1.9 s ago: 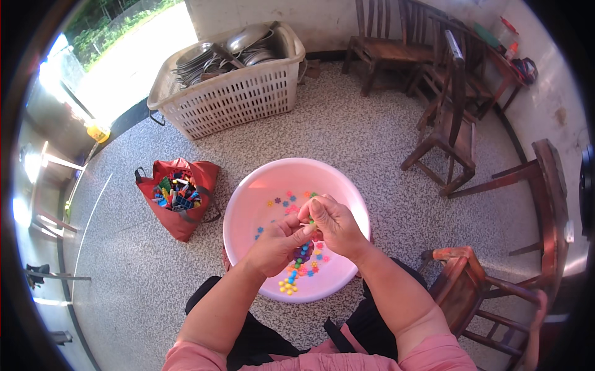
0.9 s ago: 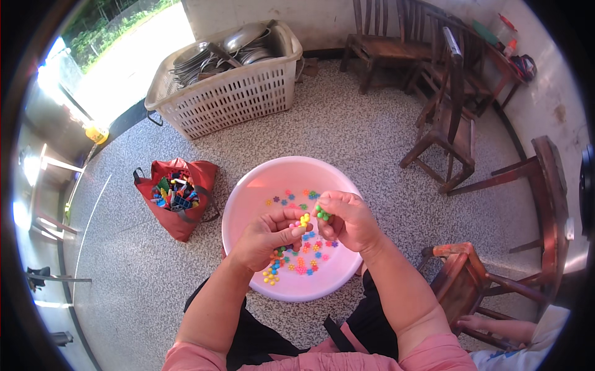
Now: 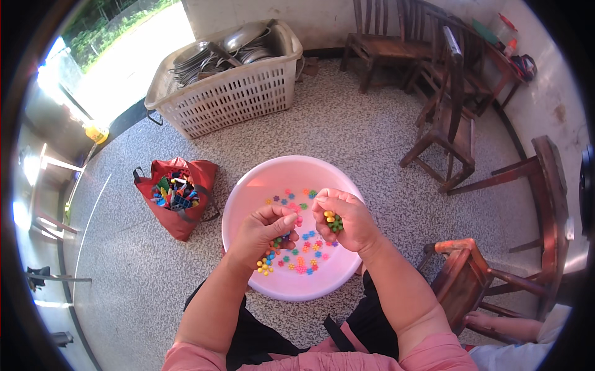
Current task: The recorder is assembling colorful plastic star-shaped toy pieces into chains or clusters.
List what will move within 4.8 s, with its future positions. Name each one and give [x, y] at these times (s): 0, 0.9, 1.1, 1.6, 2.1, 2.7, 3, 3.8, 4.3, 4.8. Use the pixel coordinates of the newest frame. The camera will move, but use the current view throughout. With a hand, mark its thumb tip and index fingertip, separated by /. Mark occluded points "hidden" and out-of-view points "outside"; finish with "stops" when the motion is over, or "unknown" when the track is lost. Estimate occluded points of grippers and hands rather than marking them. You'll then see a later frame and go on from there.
chain of colorful star pieces: [275, 246] [280, 244] [282, 237] [282, 238] [281, 240] [280, 238] [283, 235] [285, 229] [289, 226] [285, 231]
handful of green, yellow and purple star pieces: [333, 221] [334, 216] [334, 215] [326, 210] [323, 215] [312, 218] [315, 213] [321, 200] [324, 204] [318, 209]
left hand: [292, 217]/[293, 217] [291, 224]/[297, 223] [286, 214]/[299, 211] [290, 212]/[296, 214] [287, 218]/[293, 218] [286, 216]/[292, 211] [285, 215]/[291, 213] [285, 209]/[293, 211] [287, 212]/[294, 212] [282, 205]/[292, 216]
right hand: [319, 198]/[313, 203] [307, 218]/[300, 222] [324, 194]/[318, 200] [299, 220]/[295, 213] [315, 206]/[309, 211] [294, 226]/[293, 215] [299, 219]/[298, 212] [300, 212]/[300, 214] [310, 200]/[308, 207] [297, 217]/[298, 214]

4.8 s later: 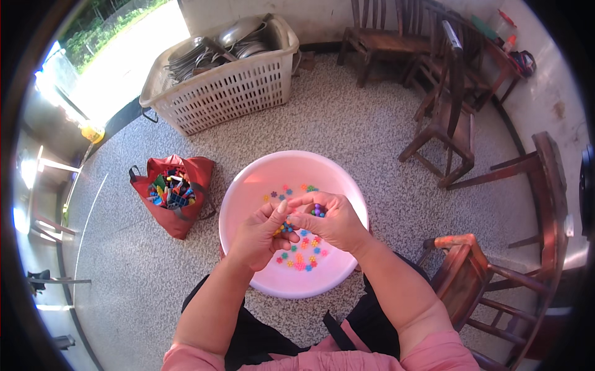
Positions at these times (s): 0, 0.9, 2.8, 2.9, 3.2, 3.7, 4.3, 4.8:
chain of colorful star pieces: [284, 229] [286, 220] [242, 220] [232, 225] [209, 236] [206, 241] [192, 252] [199, 250]
handful of green, yellow and purple star pieces: [318, 211] [323, 216] [302, 233] [298, 224] [290, 195] hidden hidden hidden
left hand: [280, 203]/[290, 213] [277, 205]/[293, 211] [234, 204]/[243, 205] [227, 207]/[235, 208] [199, 223]/[207, 226] [195, 228]/[203, 231] [184, 242]/[188, 249] [172, 232]/[178, 239]
right hand: [296, 215]/[297, 211] [315, 197]/[310, 197] [323, 225]/[321, 224] [322, 223]/[320, 221] [302, 270]/[299, 259] [308, 275]/[306, 273] [312, 208]/[314, 200] [276, 234]/[273, 224]

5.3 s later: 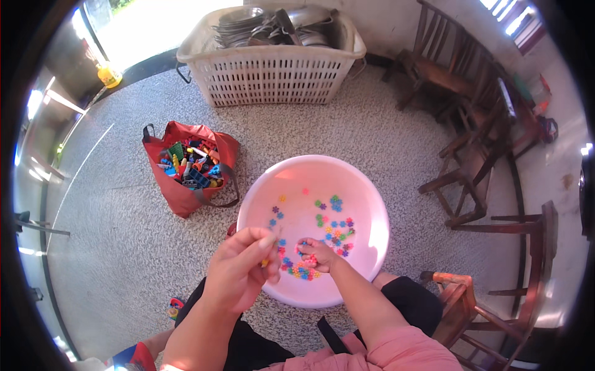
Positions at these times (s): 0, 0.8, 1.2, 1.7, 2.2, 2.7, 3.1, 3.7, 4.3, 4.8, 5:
chain of colorful star pieces: [265, 262] [337, 235] [339, 237] [350, 239] [343, 240] [352, 247] [345, 236] [344, 234] [339, 240] [340, 233] [341, 230]
handful of blue and pink star pieces: [308, 255] [368, 239] [384, 217] [374, 223] [368, 225] [381, 219] [380, 226] [374, 225] [364, 229] stops
left hand: [264, 238]/[269, 241] [342, 217]/[346, 221] [348, 214]/[348, 222] [376, 233]/[367, 231] [370, 237]/[365, 237] [362, 233]/[361, 227] [349, 222]/[355, 210] [354, 221]/[357, 217] stops
right hand: [300, 248]/[298, 245] [374, 218]/[361, 216] [399, 203]/[387, 196] [391, 212]/[380, 201] [382, 214]/[372, 205] [392, 203]/[383, 196] [387, 211]/[377, 210] [374, 228]/[368, 223] [368, 232]/[365, 217] stops

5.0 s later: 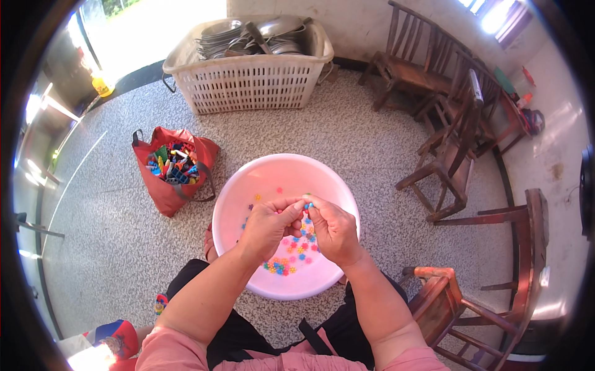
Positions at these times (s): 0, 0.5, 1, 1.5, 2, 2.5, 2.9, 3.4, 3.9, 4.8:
chain of colorful star pieces: [292, 211] [293, 205] [303, 204] [307, 205] [307, 204] [307, 208] [312, 202] [323, 201] [332, 204] [322, 206]
handful of blue and pink star pieces: [309, 208] [335, 203] [341, 205] [340, 212] [330, 209] [328, 212] [332, 203] [338, 215] [344, 215] [340, 199]
left hand: [299, 203]/[308, 203] [289, 196]/[297, 191] [295, 202]/[303, 196] [301, 204]/[308, 200] [306, 205]/[310, 202] [307, 209]/[311, 205] [301, 199]/[306, 194] [296, 202]/[303, 195] [303, 208]/[307, 199] [309, 213]/[309, 208]
right hand: [313, 209]/[310, 195] [341, 189]/[329, 186] [349, 192]/[340, 185] [345, 201]/[332, 193] [322, 211]/[317, 200] [319, 215]/[313, 205] [326, 203]/[317, 196] [342, 196]/[334, 195] [347, 196]/[334, 195] [331, 202]/[322, 199]

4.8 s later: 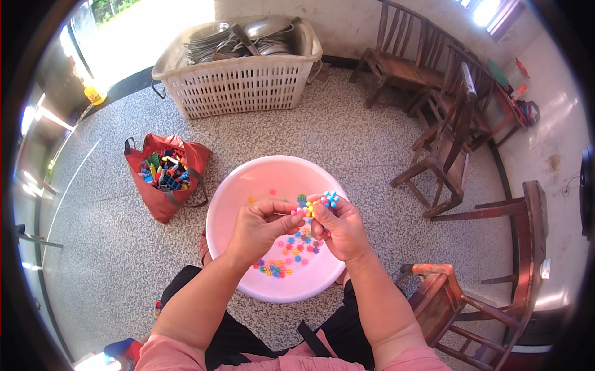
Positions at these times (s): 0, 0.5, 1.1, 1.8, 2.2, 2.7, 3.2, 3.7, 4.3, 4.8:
chain of colorful star pieces: [311, 209] [313, 210] [309, 205] [290, 204] [301, 213] [297, 223] [293, 220] [296, 220] [290, 220] [285, 229]
handful of blue and pink star pieces: [330, 201] [330, 202] [326, 199] [320, 218] [330, 220] [324, 212] [314, 216] [321, 217] [329, 218] [334, 216]
left hand: [298, 216]/[298, 211] [299, 222]/[300, 214] [294, 215]/[296, 208] [276, 195]/[290, 192] [287, 209]/[293, 209] [308, 233]/[308, 212] [306, 229]/[304, 208] [308, 227]/[307, 212] [293, 215]/[301, 210] [287, 204]/[299, 209]
right hand: [320, 205]/[311, 202] [318, 209]/[311, 205] [318, 203]/[308, 197] [322, 200]/[315, 193] [334, 196]/[322, 194] [334, 203]/[324, 195] [319, 218]/[313, 213] [313, 221]/[310, 206] [327, 202]/[322, 194] [342, 195]/[326, 197]

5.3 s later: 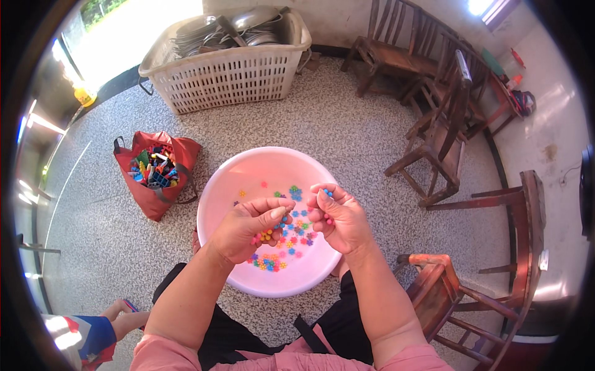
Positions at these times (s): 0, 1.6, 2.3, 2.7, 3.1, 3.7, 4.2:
chain of colorful star pieces: [271, 230] [281, 214] [268, 216] [269, 220] [268, 216] [278, 220] [269, 219]
handful of blue and pink star pieces: [328, 209] [293, 206] [321, 205] [314, 199] [308, 187] [287, 205] [295, 202]
left hand: [277, 206]/[288, 205] [288, 220]/[289, 207] [275, 202]/[283, 195] [275, 206]/[278, 199] [273, 203]/[277, 188] [281, 202]/[290, 199] [275, 199]/[287, 198]
right hand: [324, 194]/[312, 186] [299, 209]/[293, 196] [321, 190]/[314, 178] [323, 183]/[311, 185] [312, 189]/[303, 182] [292, 209]/[291, 198] [294, 204]/[293, 197]

